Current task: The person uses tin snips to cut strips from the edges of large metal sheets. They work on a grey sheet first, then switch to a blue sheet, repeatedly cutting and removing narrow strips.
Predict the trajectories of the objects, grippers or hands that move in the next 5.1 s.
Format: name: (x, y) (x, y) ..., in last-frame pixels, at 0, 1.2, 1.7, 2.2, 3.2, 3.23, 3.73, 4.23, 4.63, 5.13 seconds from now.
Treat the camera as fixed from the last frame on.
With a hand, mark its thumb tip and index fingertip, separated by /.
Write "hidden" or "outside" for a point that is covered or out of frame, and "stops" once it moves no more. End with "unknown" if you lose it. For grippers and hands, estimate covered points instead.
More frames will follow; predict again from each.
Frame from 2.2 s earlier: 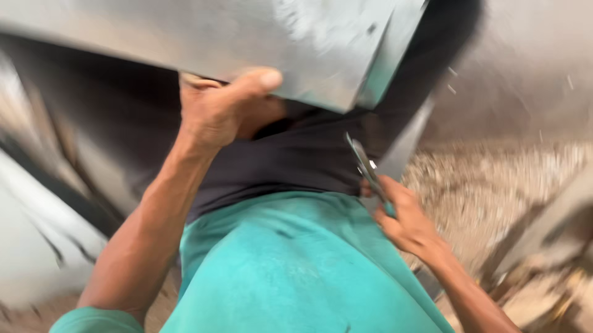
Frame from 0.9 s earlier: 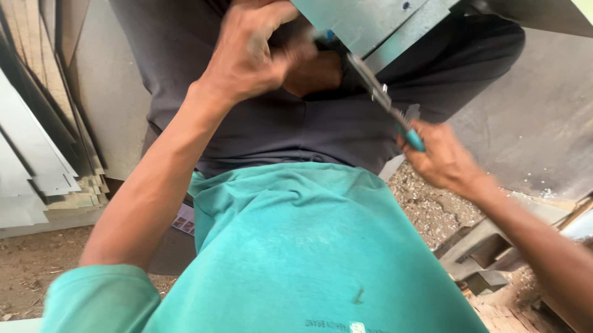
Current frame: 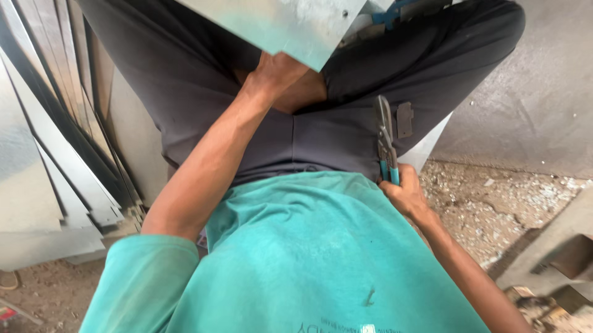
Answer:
teal-handled tin snips: (386, 141) (404, 112) (400, 136) (404, 91) (378, 87) (379, 85) (408, 107) (479, 76) (344, 65) (344, 38)
large grey metal sheet: (283, 26) outside outside outside outside outside outside outside outside (187, 22)
left hand: (357, 11)/outside (443, 41)/(441, 32) outside outside/(368, 11) (399, 26)/(400, 38) (400, 24)/(400, 37) (447, 33)/(438, 20) unknown
right hand: (383, 182)/(386, 182) (379, 166)/(369, 147) (383, 181)/(373, 177) (410, 158)/(392, 136) (334, 131)/(334, 115) (338, 130)/(339, 116) (384, 173)/(375, 163) (414, 127)/(412, 119) (380, 127)/(356, 105) (390, 85)/(382, 82)

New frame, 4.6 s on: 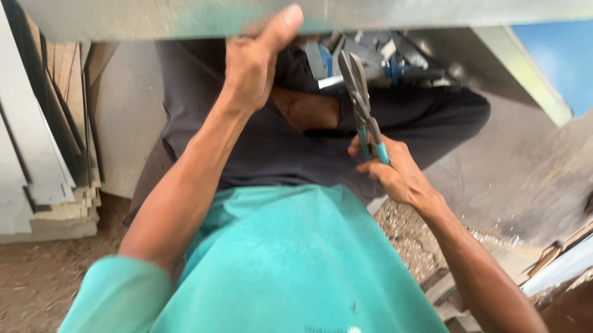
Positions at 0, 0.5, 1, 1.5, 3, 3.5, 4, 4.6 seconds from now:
teal-handled tin snips: (363, 109) (367, 87) (354, 119) (386, 125) (349, 183) stops
large grey metal sheet: (269, 17) (250, 32) (227, 34) (227, 9) (297, 4) (347, 30) (356, 24) (353, 46)
small dark notched metal gauge: (397, 166) (397, 166) (397, 166) (397, 166) (397, 166) (442, 127) (454, 109) (472, 85)
left hand: (307, 15)/(315, 3) (293, 38)/(301, 30) (369, 76)/(374, 64) (382, 47)/(372, 46) (276, 98)/(262, 102) (382, 84)/(366, 104) (395, 80)/(381, 95) (390, 91)/(362, 117)
right hand: (376, 167)/(357, 142) (389, 135)/(381, 129) (323, 174)/(318, 163) (387, 179)/(394, 169) (491, 97)/(476, 96) (421, 129)/(436, 120) (449, 112)/(435, 107) (478, 96)/(483, 81)

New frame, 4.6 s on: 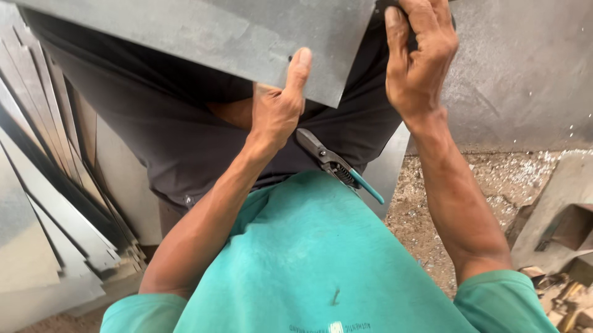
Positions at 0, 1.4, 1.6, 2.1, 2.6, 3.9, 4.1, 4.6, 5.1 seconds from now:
teal-handled tin snips: (334, 163) (385, 144) (365, 128) (367, 124) (311, 129) (244, 109) (232, 106) (316, 116) (253, 81)
large grey metal sheet: (246, 37) (269, 21) (262, 29) (276, 34) hidden (195, 55) (172, 51) (187, 30) (117, 46)
small dark notched metal gauge: (384, 7) (361, 111) stops
narrow grey metal strip: hidden hidden hidden hidden hidden (181, 107) (165, 113) (181, 109) hidden
left hand: (306, 59)/(296, 96) (374, 56)/(373, 54) (364, 64)/(361, 61) (383, 59)/(383, 59) unknown
right hand: (396, 16)/outside (376, 192)/(366, 170) (363, 177)/(347, 157) (357, 169)/(347, 165) (339, 169)/(317, 156) (272, 142)/(268, 138) (266, 139)/(264, 136) (337, 146)/(317, 134) (300, 105)/(281, 101)

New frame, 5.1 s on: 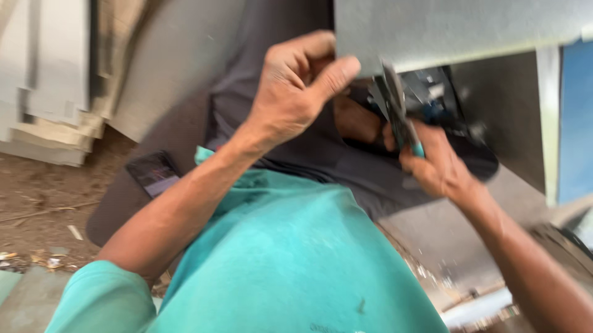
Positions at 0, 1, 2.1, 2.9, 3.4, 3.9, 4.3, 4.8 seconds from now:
teal-handled tin snips: (398, 109) (407, 167) (415, 184) (379, 143) (353, 202) (384, 225) stops
large grey metal sheet: (440, 30) (436, 90) (443, 107) (412, 104) (387, 54) (398, 29) (509, 97) outside
narrow grey metal strip: hidden hidden hidden (414, 131) (394, 117) stops
left hand: (351, 67)/(361, 56) (431, 126)/(423, 120) (451, 165)/(450, 160) (398, 118)/(396, 110) (384, 106)/(378, 84) outside (458, 227)/(484, 212) outside
right hand: (410, 158)/(393, 137) (373, 209)/(366, 180) (380, 196)/(376, 187) (379, 186)/(370, 177) (352, 230)/(359, 227) (366, 144)/(407, 121) (379, 164)/(378, 143) (471, 207)/(458, 209)

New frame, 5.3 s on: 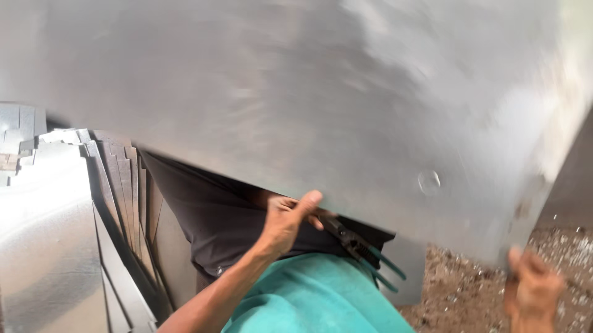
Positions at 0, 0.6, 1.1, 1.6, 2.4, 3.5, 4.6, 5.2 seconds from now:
teal-handled tin snips: (356, 246) (356, 246) (356, 246) (356, 246) (356, 246) (348, 200) (390, 207) (377, 220)
large grey metal sheet: (334, 106) (275, 125) (294, 136) (307, 136) hidden (251, 174) (291, 154) (309, 162)
small dark notched metal gauge: (367, 200) (367, 206) (447, 181) (463, 190) (425, 204) hidden hidden (387, 195)
left hand: (318, 190)/(321, 209) (361, 179)/(392, 137) (354, 148)/(407, 135) (364, 152)/(407, 139) unknown
right hand: (512, 247)/(513, 243) (374, 215)/(370, 200) (439, 177)/(441, 173) (468, 199)/(460, 194) (420, 196)/(427, 185) (392, 244)/(362, 225) (378, 266)/(362, 240) (363, 261)/(354, 251)

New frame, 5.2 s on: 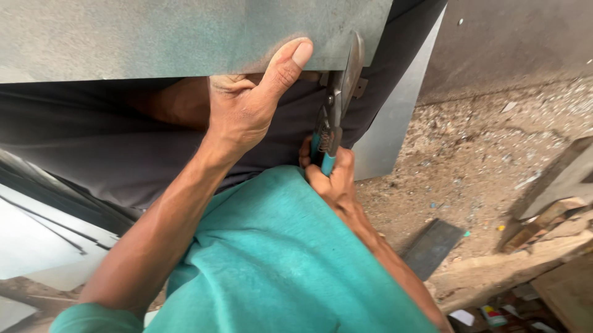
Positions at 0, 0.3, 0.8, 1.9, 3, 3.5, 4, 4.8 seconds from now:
teal-handled tin snips: (335, 106) (342, 92) (346, 100) (323, 67) (313, 84) (295, 79) (329, 92) (353, 102)
large grey metal sheet: (195, 37) (207, 28) (192, 8) outside (180, 53) (182, 34) (184, 26) (174, 45)
left hand: (301, 62)/(303, 47) (305, 65)/(308, 50) (312, 74)/(319, 65) (328, 12)/(334, 17) (196, 107)/(148, 59) (204, 103)/(165, 60) (167, 88)/(156, 71) (224, 47)/(197, 4)
right hand: (313, 167)/(304, 151) (320, 156)/(309, 140) (322, 130)/(313, 112) (280, 139)/(271, 122) (360, 142)/(329, 116) (340, 119)/(337, 112) (363, 126)/(360, 121) (354, 144)/(363, 127)

